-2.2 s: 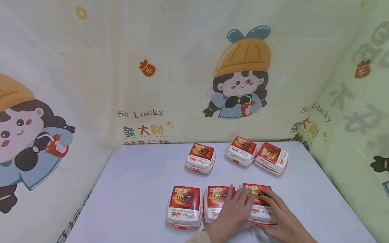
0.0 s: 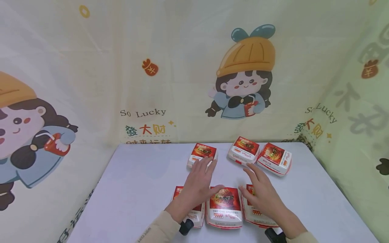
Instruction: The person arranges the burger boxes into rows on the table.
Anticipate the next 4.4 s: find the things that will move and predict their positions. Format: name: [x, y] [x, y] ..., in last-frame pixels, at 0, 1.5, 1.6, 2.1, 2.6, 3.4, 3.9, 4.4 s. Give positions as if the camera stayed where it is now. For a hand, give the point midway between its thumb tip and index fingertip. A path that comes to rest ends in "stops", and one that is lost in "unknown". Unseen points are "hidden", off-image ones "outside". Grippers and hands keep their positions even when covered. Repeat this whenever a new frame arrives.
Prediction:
left hand: [220, 176] [199, 166] [198, 165] [196, 164] [197, 163] [198, 161] [201, 163] [201, 164]
right hand: [242, 180] [224, 168] [223, 167] [218, 165] [215, 165] [206, 162] stops

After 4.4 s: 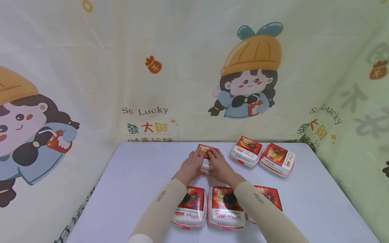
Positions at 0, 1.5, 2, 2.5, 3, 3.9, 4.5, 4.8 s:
red and white burger box: [207, 159] [199, 160] [195, 162] [192, 168] [192, 172] [191, 176] stops
left hand: [203, 163] [196, 162] [192, 166] [189, 172] [187, 176] [188, 183] stops
right hand: [208, 164] [203, 163] [199, 166] [196, 172] [197, 176] [197, 182] stops

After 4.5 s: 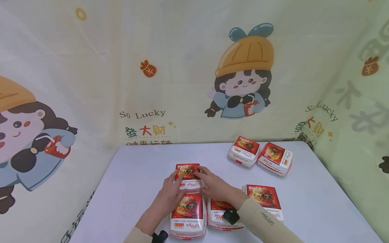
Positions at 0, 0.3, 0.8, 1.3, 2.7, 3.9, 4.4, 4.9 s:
left hand: [185, 185] [185, 186] [185, 185] [184, 185] [182, 183] [195, 172] [203, 167] [211, 162]
right hand: [195, 184] [195, 184] [198, 184] [198, 185] [195, 186] [213, 174] [223, 169] [236, 165]

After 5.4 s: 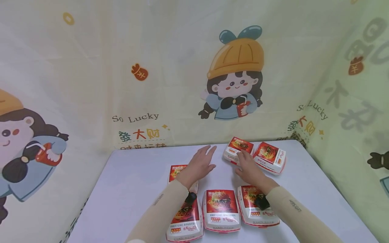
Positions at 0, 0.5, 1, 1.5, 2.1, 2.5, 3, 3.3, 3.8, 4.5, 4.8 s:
red and white burger box: [238, 151] [238, 151] [239, 151] [240, 151] [236, 155] [234, 156] [233, 156] [232, 157] [231, 156] [227, 153] [226, 153]
left hand: [215, 158] [225, 154] [231, 153] [236, 155] [233, 159] [231, 159] [231, 158] [230, 159] [229, 158] [227, 157] [226, 158]
right hand: [237, 163] [240, 160] [244, 155] [242, 157] [239, 160] [237, 161] [236, 161] [236, 161] [235, 160] [231, 157] [229, 158]

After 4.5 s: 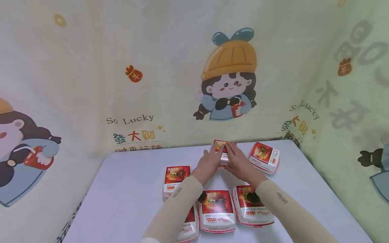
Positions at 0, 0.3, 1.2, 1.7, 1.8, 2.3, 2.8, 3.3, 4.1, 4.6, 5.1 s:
red and white burger box: [222, 153] [221, 154] [216, 158] [214, 159] [214, 161] [213, 160] [213, 162] [213, 165] [212, 171] [211, 173] [211, 176]
left hand: [222, 157] [221, 159] [215, 162] [213, 163] [212, 164] [212, 163] [212, 166] [213, 168] [212, 174] [210, 178] [209, 180]
right hand: [226, 157] [224, 159] [217, 163] [216, 165] [216, 166] [215, 166] [215, 167] [214, 169] [214, 174] [213, 178] [213, 180]

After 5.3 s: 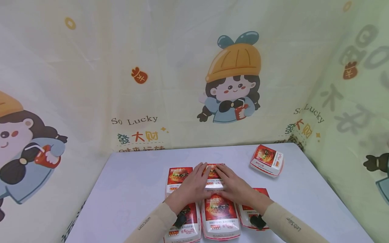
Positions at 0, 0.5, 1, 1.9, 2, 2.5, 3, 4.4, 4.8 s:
left hand: [212, 181] [211, 182] [210, 183] [212, 185] [211, 184] [211, 183] [212, 179] [241, 164] [248, 162]
right hand: [216, 182] [214, 182] [214, 182] [216, 183] [216, 182] [217, 183] [219, 182] [259, 164] [269, 164]

